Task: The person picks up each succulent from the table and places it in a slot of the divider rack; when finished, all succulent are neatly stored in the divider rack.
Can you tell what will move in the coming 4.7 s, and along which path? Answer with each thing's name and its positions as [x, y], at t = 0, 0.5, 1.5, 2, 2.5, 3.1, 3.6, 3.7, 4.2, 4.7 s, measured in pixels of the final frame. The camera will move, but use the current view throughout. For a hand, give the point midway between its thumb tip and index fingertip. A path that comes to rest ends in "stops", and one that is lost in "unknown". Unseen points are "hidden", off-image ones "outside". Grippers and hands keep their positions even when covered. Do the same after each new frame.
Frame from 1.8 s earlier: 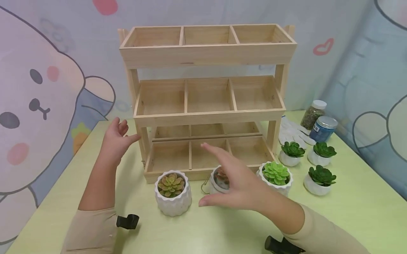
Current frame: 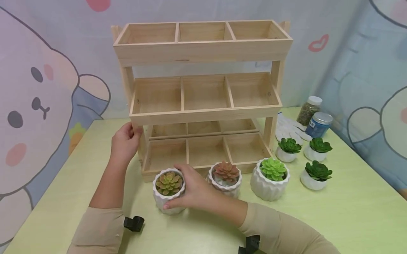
olive succulent in white scalloped pot: [170, 191] [170, 191] [157, 163] [157, 153] [159, 146] [165, 148] [162, 150] stops
right hand: [170, 182] [168, 184] [156, 157] [155, 146] [158, 140] [164, 142] [163, 145] [163, 146] [164, 146] [163, 141]

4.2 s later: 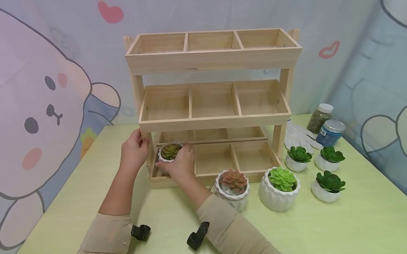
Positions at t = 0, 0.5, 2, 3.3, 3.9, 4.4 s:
reddish succulent in white scalloped pot: [232, 190] [232, 190] [232, 190] [232, 190] [229, 186] [220, 163]
right hand: [172, 151] [171, 146] [222, 166] [227, 182] [224, 177] [216, 157]

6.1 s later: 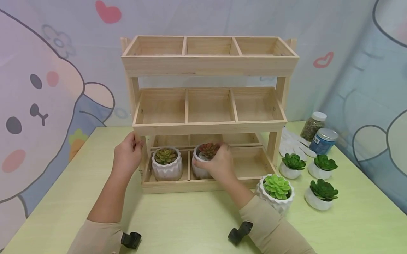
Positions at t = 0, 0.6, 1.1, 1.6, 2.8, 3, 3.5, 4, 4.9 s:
lime green succulent in white scalloped pot: [275, 193] [275, 193] [275, 193] [275, 193] [275, 193] [275, 193] [273, 196] [274, 195] [260, 161]
right hand: [204, 152] [202, 154] [203, 154] [211, 155] [274, 175] [273, 179] [271, 186] [268, 185] [255, 155]

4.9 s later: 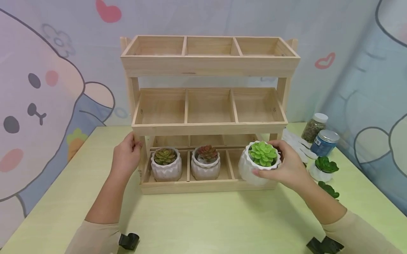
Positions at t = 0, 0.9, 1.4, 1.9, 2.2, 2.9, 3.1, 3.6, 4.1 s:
lime green succulent in white scalloped pot: [260, 163] [249, 158] stops
right hand: [256, 156] [245, 152] [243, 152] [244, 153] [244, 153] [272, 149] [292, 150] [319, 165] [316, 180]

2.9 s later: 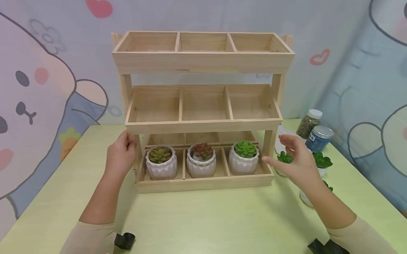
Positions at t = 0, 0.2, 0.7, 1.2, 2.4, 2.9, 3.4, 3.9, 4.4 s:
dark green succulent in small white pot: [314, 195] [314, 195] [314, 195] [314, 195] [317, 191] [309, 183] [273, 185] [229, 185] [194, 183]
right hand: [267, 146] [287, 147] [313, 161] [310, 176] [307, 185] [299, 178] [264, 183] [224, 184] [193, 182]

